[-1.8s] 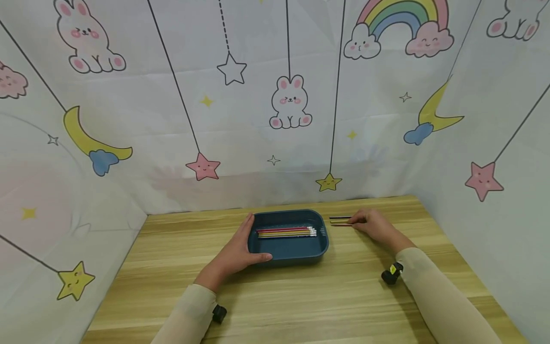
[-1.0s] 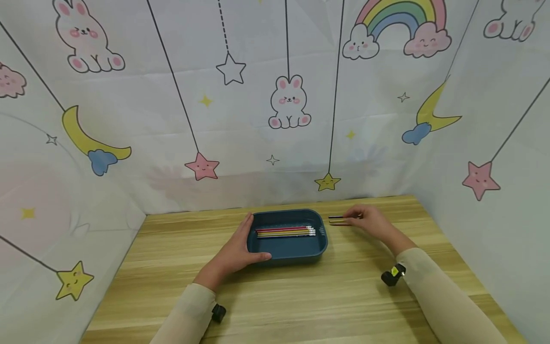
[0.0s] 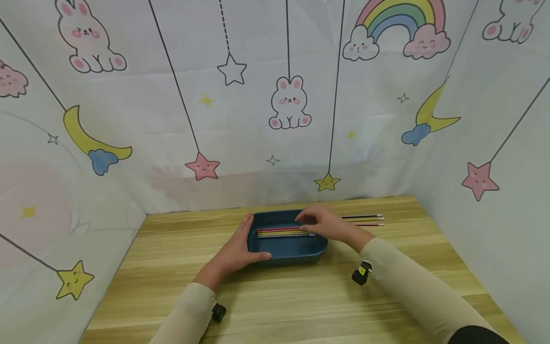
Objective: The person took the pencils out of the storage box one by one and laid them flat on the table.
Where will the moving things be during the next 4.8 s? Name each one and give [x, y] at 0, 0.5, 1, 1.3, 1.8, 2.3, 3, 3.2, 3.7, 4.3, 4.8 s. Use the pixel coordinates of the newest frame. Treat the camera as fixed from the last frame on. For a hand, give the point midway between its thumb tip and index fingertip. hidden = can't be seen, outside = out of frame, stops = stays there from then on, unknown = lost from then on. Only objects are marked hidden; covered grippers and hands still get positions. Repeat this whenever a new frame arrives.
dark blue pencil: [286, 236] [286, 236] [286, 236] [287, 237] [286, 238] [285, 240] [286, 237] [286, 235] [286, 230] [298, 222] [321, 219]
right hand: [293, 224] [282, 232] [277, 235] [276, 237] [274, 239] [275, 241] [273, 237] [272, 235] [273, 229] [290, 221] [312, 219]

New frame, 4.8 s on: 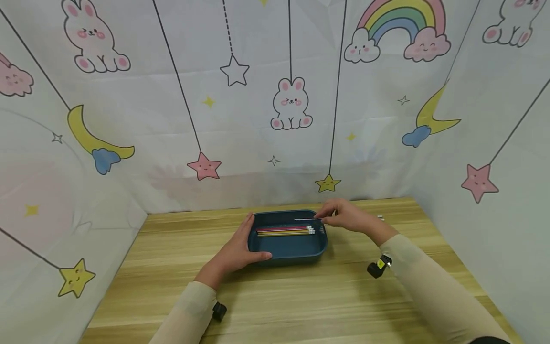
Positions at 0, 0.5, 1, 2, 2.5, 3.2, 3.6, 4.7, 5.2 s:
dark blue pencil: [321, 219] [341, 218] [353, 218] [359, 226] stops
right hand: [313, 219] [330, 218] [343, 217] [349, 224] [347, 226] [347, 226] [348, 226] [340, 218] [315, 217]

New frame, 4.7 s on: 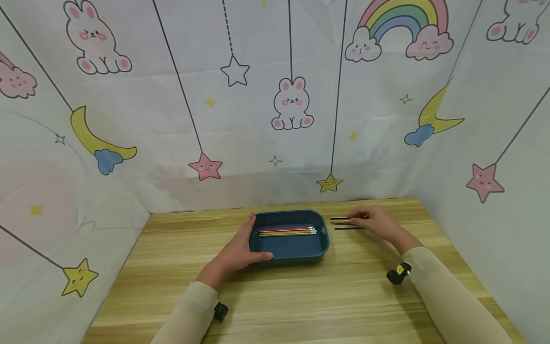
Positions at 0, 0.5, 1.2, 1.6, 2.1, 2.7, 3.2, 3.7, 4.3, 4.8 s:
right hand: [342, 218] [316, 217] [287, 228] [281, 231] [277, 234] [277, 237] [277, 238] [276, 237] [274, 231] [276, 226]

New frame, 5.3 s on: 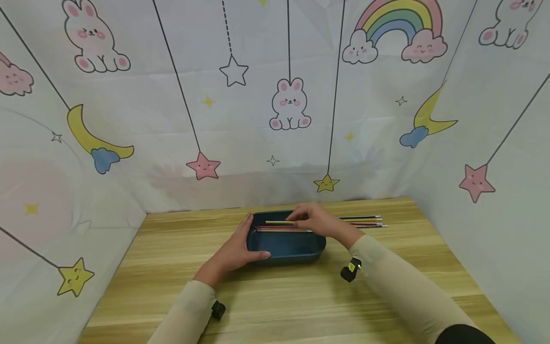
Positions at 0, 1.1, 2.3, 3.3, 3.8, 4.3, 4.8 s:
yellow pencil: [293, 223] [327, 221] [355, 221] [359, 230] stops
right hand: [285, 222] [317, 220] [347, 219] [349, 228] stops

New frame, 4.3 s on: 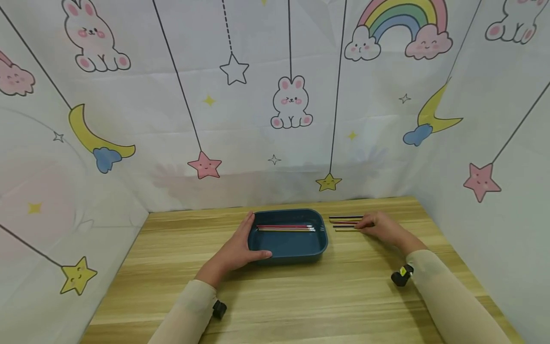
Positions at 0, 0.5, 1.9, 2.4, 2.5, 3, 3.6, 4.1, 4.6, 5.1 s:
right hand: [351, 228] [349, 226] [340, 220] [312, 216] [304, 217] [284, 227] [279, 230] [279, 231] [277, 235] [275, 236]

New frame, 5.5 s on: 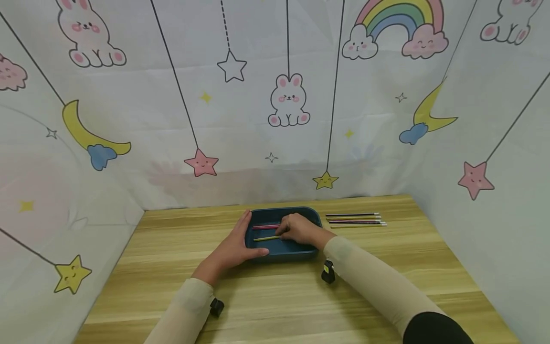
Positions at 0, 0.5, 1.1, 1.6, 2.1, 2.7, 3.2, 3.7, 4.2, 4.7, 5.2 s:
yellow pencil: [282, 237] [280, 235] [283, 227] [301, 218] [322, 216] [347, 217] [356, 222] [359, 227] stops
right hand: [273, 235] [272, 234] [276, 225] [294, 217] [314, 215] [338, 217] [348, 224] stops

